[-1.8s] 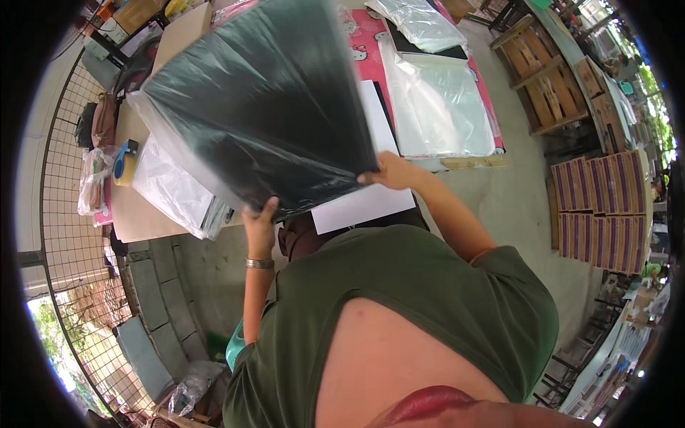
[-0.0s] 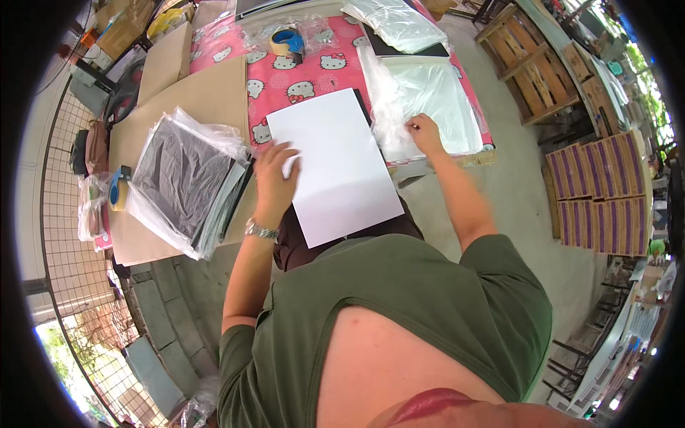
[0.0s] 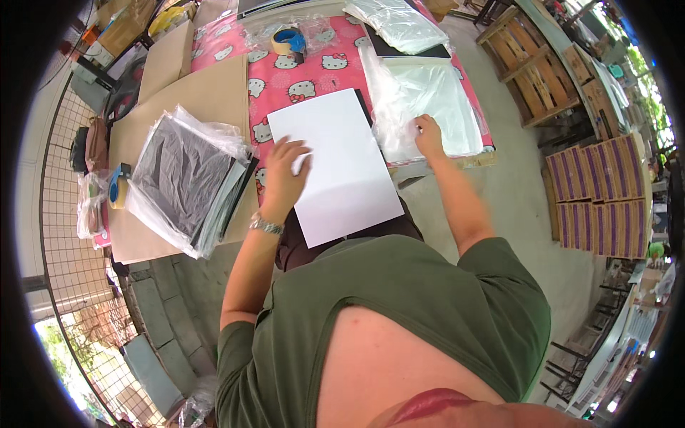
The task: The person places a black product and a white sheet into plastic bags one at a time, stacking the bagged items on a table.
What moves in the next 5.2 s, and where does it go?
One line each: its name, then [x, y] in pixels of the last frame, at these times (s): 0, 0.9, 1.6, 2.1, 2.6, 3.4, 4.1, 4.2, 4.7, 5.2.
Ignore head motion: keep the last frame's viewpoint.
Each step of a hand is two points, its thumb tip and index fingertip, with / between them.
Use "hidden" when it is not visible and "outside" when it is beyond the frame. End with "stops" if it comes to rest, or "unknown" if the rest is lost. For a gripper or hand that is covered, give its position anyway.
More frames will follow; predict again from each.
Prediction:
white sheet: [336, 166] [336, 166] [336, 166] [336, 166] [336, 166] [316, 137] [372, 253] [374, 258] [373, 245] [162, 156]
clear plastic bag: [402, 112] [374, 156] [330, 174] [302, 164] [318, 131] [300, 67] [376, 251] [378, 256] [378, 243] [165, 156]
left hand: [307, 159]/[306, 151] [349, 131]/[347, 128] [259, 163]/[279, 167] [241, 145]/[266, 142] [251, 140]/[262, 135] [217, 79]/[224, 81] [286, 206]/[292, 202] [289, 209]/[295, 204] [298, 215]/[299, 208] [171, 215]/[172, 218]
right hand: [418, 130]/[414, 120] [372, 125]/[372, 128] [381, 140]/[359, 115] [367, 130]/[359, 128] [365, 98]/[353, 92] [386, 34]/[371, 34] [410, 179]/[405, 172] [408, 183]/[402, 176] [388, 174]/[382, 171] [316, 152]/[315, 145]

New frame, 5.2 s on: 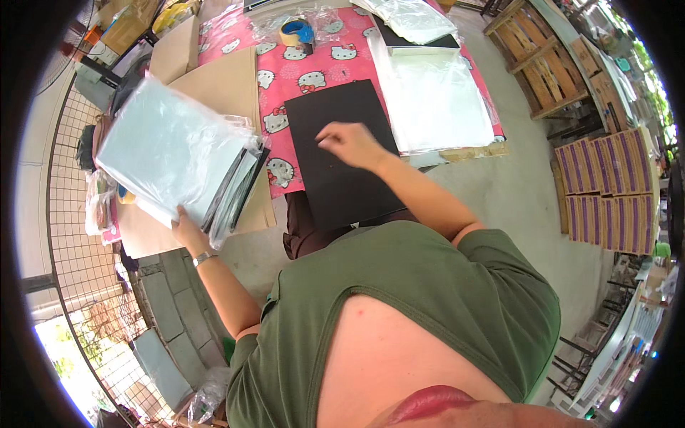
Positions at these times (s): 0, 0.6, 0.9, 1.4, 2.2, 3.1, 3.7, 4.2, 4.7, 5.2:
white sheet: [171, 148] [187, 163] stops
clear plastic bag: [174, 148] [188, 163] stops
black sheet: [342, 166] [342, 166] [342, 166] [342, 166] [342, 166] [342, 166] [342, 166] [347, 156] [305, 96] [321, 88]
clear plastic bag: [433, 98] [434, 103] [433, 102] [434, 103] [382, 149] [332, 148] [342, 109] [329, 96] [320, 57] [322, 85]
left hand: [181, 207]/[182, 210] [283, 160]/[278, 153] [360, 155]/[361, 150] [381, 143]/[384, 124] [349, 144]/[347, 145] [268, 159]/[283, 151] [280, 129]/[292, 126] [285, 106]/[283, 110] [202, 78]/[216, 74] [259, 140]/[261, 145]
right hand: [329, 140]/[328, 134] [417, 130]/[417, 123] [416, 142]/[417, 136] [419, 129]/[419, 127] [371, 112]/[367, 114] [387, 119]/[380, 118] [394, 74]/[385, 71] [366, 82]/[372, 85] [427, 21]/[412, 19] [405, 116]/[400, 105]

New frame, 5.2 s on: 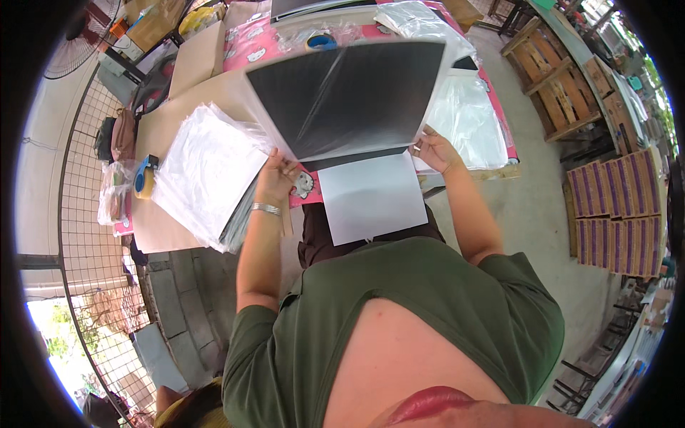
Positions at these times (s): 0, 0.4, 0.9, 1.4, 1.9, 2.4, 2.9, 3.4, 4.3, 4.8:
black sheet: [348, 105] [347, 99] [221, 134] [213, 164] stops
clear plastic bag: [348, 102] [348, 96] [221, 131] [217, 160] stops
white sheet: [371, 195] [371, 195] [371, 195] [371, 195] [371, 195] [371, 195] [371, 195] [371, 195] [366, 170] [384, 168]
clear plastic bag: hidden hidden [450, 122] [448, 127] [415, 178] [392, 169] [350, 177] [362, 166] [340, 109] [357, 98]
left hand: [283, 149]/[285, 154] [316, 167]/[315, 174] [212, 207]/[214, 207] [211, 209]/[196, 217] [391, 171]/[392, 158] [367, 168]/[361, 167] [266, 149]/[295, 145] [304, 169]/[307, 159] [304, 122]/[302, 123] [289, 102]/[289, 115]
right hand: [424, 136]/[420, 125] [407, 150]/[409, 153] [328, 146]/[328, 146] [438, 150]/[440, 145] [405, 146]/[408, 144] [392, 127]/[389, 131] [402, 155]/[398, 157] [414, 135]/[411, 137] [388, 104]/[391, 102] [383, 88]/[384, 88]

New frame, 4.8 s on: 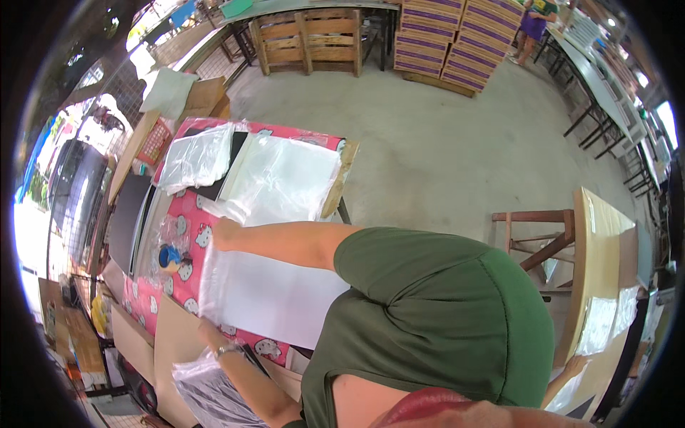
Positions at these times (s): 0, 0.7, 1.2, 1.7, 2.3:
white sheet: [278, 294] [271, 334] [227, 292] [280, 307] [207, 370]
clear plastic bag: [214, 278] [224, 351] [231, 284] [279, 303] [208, 363]
left hand: [201, 321]/[212, 326] [193, 387]/[199, 384] [262, 354]/[264, 354] [313, 357]/[320, 361] [260, 405]/[261, 401]
right hand: [216, 246]/[219, 243] [242, 275]/[228, 277] [302, 255]/[298, 253] [343, 283]/[351, 280] [283, 312]/[290, 305]

